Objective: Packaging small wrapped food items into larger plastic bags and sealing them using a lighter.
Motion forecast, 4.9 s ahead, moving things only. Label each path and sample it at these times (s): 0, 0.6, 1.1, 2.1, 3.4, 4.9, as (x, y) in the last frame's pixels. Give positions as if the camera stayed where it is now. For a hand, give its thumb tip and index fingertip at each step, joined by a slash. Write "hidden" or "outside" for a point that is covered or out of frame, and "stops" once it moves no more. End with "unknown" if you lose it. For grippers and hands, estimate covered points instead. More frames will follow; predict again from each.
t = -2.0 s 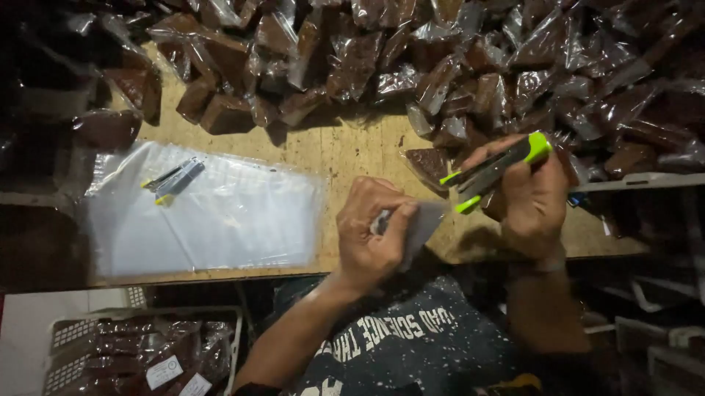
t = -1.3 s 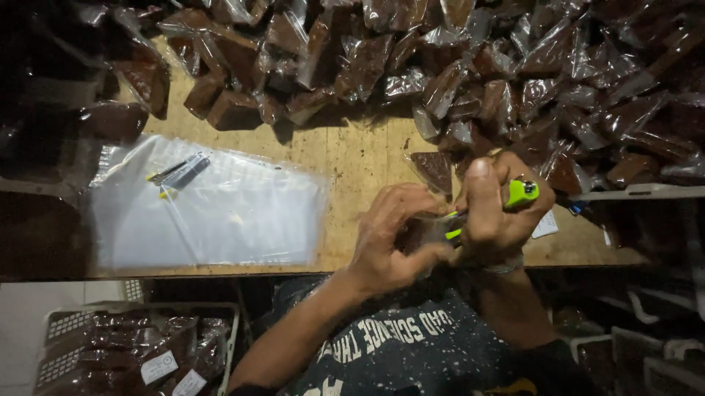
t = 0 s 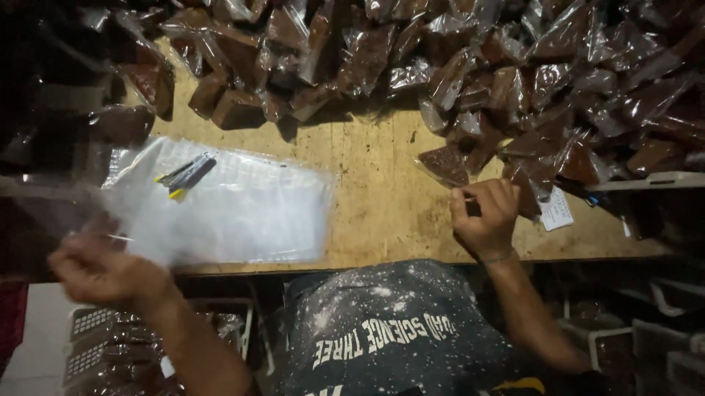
long clear plastic bag: hidden (371, 222) (347, 181) (280, 161) (293, 139) (293, 139)
wrapped brown wedge: hidden hidden hidden hidden (408, 167) (398, 180)
wrapped brown wedge: (237, 110) (237, 110) (237, 110) (230, 61) stops
left hand: (69, 239)/(86, 231) (220, 159)/(231, 157) (375, 222)/(369, 218) (357, 208)/(355, 205) (367, 223)/(381, 203) (368, 200)/(376, 187)
right hand: (457, 188)/(463, 194) (391, 210)/(388, 203) (389, 181)/(370, 165) (258, 93)/(253, 61) (419, 179)/(419, 155) (419, 101)/(410, 52)

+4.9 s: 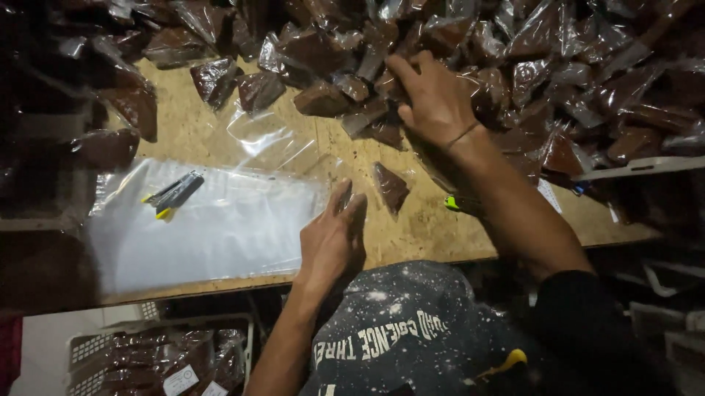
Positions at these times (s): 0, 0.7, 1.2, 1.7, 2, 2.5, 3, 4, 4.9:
long clear plastic bag: (284, 148) (284, 148) (283, 157) (278, 156) (285, 157) (306, 166) (349, 178) (331, 184) (338, 180)
wrapped brown wedge: (390, 187) (390, 187) (387, 173) (384, 173) (391, 208) (375, 191) (356, 185) (348, 190) (355, 175)
wrapped brown wedge: (397, 82) (412, 225) (394, 188) (387, 186) (394, 222) (379, 207) (364, 192) (363, 198) (365, 187)
left hand: (361, 208)/(368, 194) (362, 234)/(369, 215) (379, 232)/(387, 203) (354, 235)/(364, 190) (361, 225)/(366, 192) (384, 231)/(394, 191) (385, 218)/(400, 205) (339, 190)/(320, 160) (359, 222)/(342, 175)
right hand: (404, 107)/(392, 61) (418, 234)/(414, 208) (386, 184)/(395, 163) (379, 198)/(379, 169) (402, 235)/(415, 183) (387, 217)/(378, 191) (377, 195)/(386, 170) (354, 199)/(356, 178) (363, 203)/(351, 163)

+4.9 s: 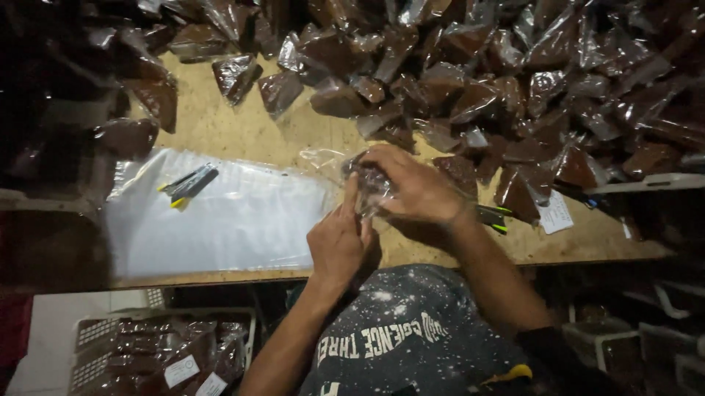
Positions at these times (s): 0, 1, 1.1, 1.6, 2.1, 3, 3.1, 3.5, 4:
long clear plastic bag: (350, 176) (342, 179) (342, 179) (342, 179) (342, 179) (354, 186) (354, 186) (361, 190) (360, 191)
wrapped brown wedge: (380, 119) (332, 169) (329, 175) (346, 209) (364, 208) (419, 230) (411, 234) (408, 237) (397, 236)
wrapped brown wedge: hidden (372, 93) (380, 90) (432, 194) (436, 179) (430, 219) (418, 223) (415, 222) (403, 221)
left hand: (367, 221)/(353, 174) (324, 180)/(323, 153) (315, 185)/(318, 158) (338, 200)/(361, 178) (355, 191)/(368, 184) (389, 216)/(378, 191) (380, 209)/(380, 199) (374, 231)/(341, 195) (373, 240)/(348, 199)
right hand: (372, 202)/(362, 163) (368, 101)/(373, 81) (395, 87)/(398, 71) (443, 208)/(441, 139) (440, 198)/(461, 144) (427, 245)/(422, 215) (420, 252)/(427, 214) (413, 251)/(424, 218) (407, 253)/(410, 216)

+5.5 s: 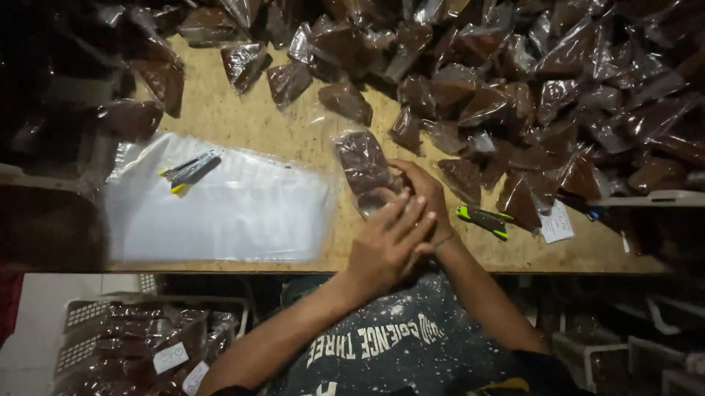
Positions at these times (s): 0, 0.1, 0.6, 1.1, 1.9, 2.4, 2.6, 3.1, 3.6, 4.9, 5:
long clear plastic bag: (366, 174) (365, 172) (379, 192) (374, 184) (374, 184) (357, 161) (356, 155) (344, 150) (350, 147) (356, 166) (361, 174)
wrapped brown wedge: (357, 150) (358, 152) hidden hidden (346, 138) (346, 138) (347, 133) (332, 123) (335, 120) (339, 131) (347, 143)
wrapped brown wedge: (365, 167) (365, 166) hidden hidden hidden (354, 154) (353, 146) (340, 137) (342, 133) (348, 146) (355, 157)
wrapped brown wedge: (372, 187) hidden hidden hidden hidden (361, 171) (360, 161) (349, 155) (351, 151) (356, 165) (362, 172)
wrapped brown wedge: (378, 200) hidden hidden hidden hidden (368, 186) (365, 171) (355, 169) (359, 163) (362, 179) (369, 185)
wrapped brown wedge: (404, 131) (404, 131) (413, 132) (398, 152) (369, 188) (409, 169) (408, 175) (402, 207) (421, 194) (374, 203) (376, 199)
wrapped brown wedge: hidden hidden hidden (420, 69) (415, 180) (415, 151) (413, 158) (413, 195) (432, 181) (384, 215) (388, 210)
left hand: (434, 244)/(435, 213) (416, 212)/(408, 183) (388, 149)/(372, 122) (404, 153)/(367, 104) (341, 173)/(360, 149) (417, 239)/(407, 192) (377, 213)/(383, 172) (421, 228)/(388, 162) (394, 218)/(383, 179) (402, 246)/(417, 228) (408, 257)/(424, 244)
right hand: (376, 192)/(387, 158) (382, 207)/(392, 164) (404, 146)/(405, 110) (405, 76)/(413, 67) (405, 192)/(416, 154) (411, 187)/(428, 139) (416, 195)/(423, 144) (422, 244)/(423, 203) (432, 213)/(456, 170) (405, 219)/(408, 201) (403, 214)/(421, 195)

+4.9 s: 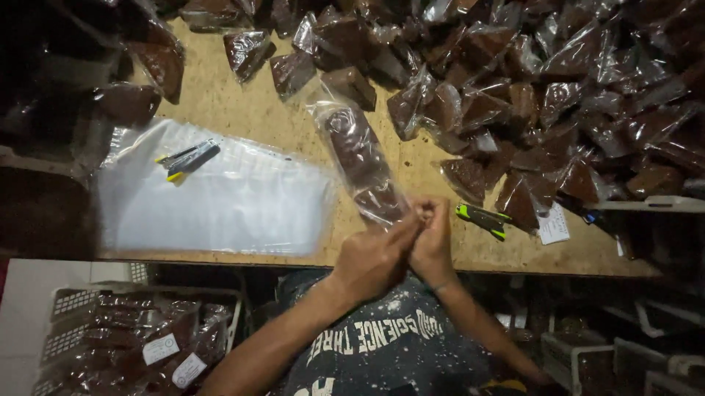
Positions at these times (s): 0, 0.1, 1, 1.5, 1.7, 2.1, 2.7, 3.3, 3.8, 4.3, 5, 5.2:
long clear plastic bag: (361, 160) (366, 167) (369, 134) (369, 134) (369, 134) (369, 134) (360, 142) (358, 148) (355, 149) (356, 149) (344, 141) (345, 142)
wrapped brown wedge: (345, 123) (352, 135) hidden hidden hidden hidden hidden hidden hidden hidden hidden hidden
wrapped brown wedge: (351, 139) (358, 151) hidden hidden hidden hidden hidden hidden hidden hidden hidden hidden
wrapped brown wedge: (464, 178) (464, 178) (458, 176) (396, 209) (386, 213) (396, 216) (426, 170) (391, 239) (368, 204) (366, 189) hidden hidden
wrapped brown wedge: hidden hidden hidden (482, 113) (489, 135) (436, 203) (435, 157) (400, 226) (377, 213) (374, 201) hidden hidden
left hand: (402, 242)/(419, 225) (408, 253)/(425, 240) (396, 220)/(396, 170) (395, 202)/(394, 180) (365, 186)/(387, 173) (389, 198)/(410, 186) (393, 218)/(387, 195) (364, 233)/(341, 197) (360, 234)/(352, 200) (390, 234)/(388, 220) (376, 210)/(370, 195) (388, 224)/(367, 192)
right hand: (406, 215)/(410, 197) (405, 210)/(423, 191) (457, 181)/(467, 167) (479, 132)/(491, 78) (505, 159)/(500, 123) (425, 220)/(446, 166) (417, 186)/(426, 153) (406, 256)/(409, 215) (366, 221)/(358, 207) (373, 207)/(395, 178) (413, 232)/(405, 193) (563, 215)/(568, 211)

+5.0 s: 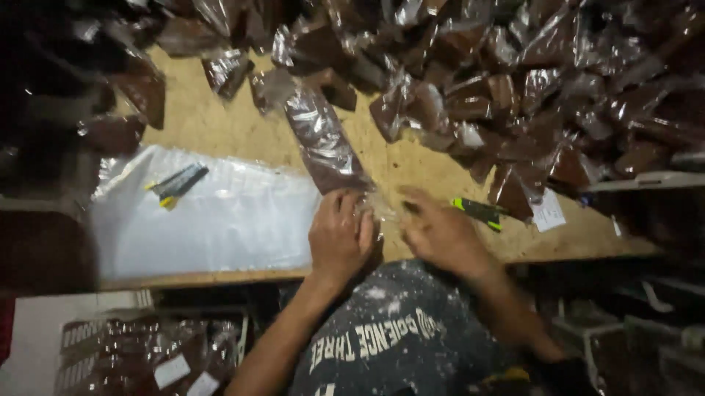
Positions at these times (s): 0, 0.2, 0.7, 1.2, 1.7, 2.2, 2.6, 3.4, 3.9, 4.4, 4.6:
long clear plastic bag: (327, 148) (328, 150) (334, 155) (323, 144) (325, 145) (335, 162) (340, 172) (345, 180) (346, 177) (359, 188) (364, 188)
white paper label: (548, 211) (548, 211) (545, 208) (477, 207) (384, 212) (374, 208) (366, 217) (379, 220) (387, 218) stops
left hand: (366, 213)/(359, 199) (380, 226)/(355, 196) (381, 227)/(373, 221) (376, 216)/(367, 201) (384, 221)/(373, 206) (399, 237)/(395, 232) (411, 245)/(400, 249) (416, 259)/(408, 254) (412, 247)/(401, 245) (362, 181)/(344, 147) (372, 184)/(344, 147)
right hand: (404, 232)/(394, 194) (553, 200)/(558, 195) (554, 207)/(563, 204) (495, 215)/(498, 195) (396, 210)/(401, 204) (400, 218)/(403, 210) (384, 222)/(388, 213) (392, 228)/(390, 224) (399, 231)/(403, 218) (401, 236)/(410, 212) (399, 218)/(405, 215)

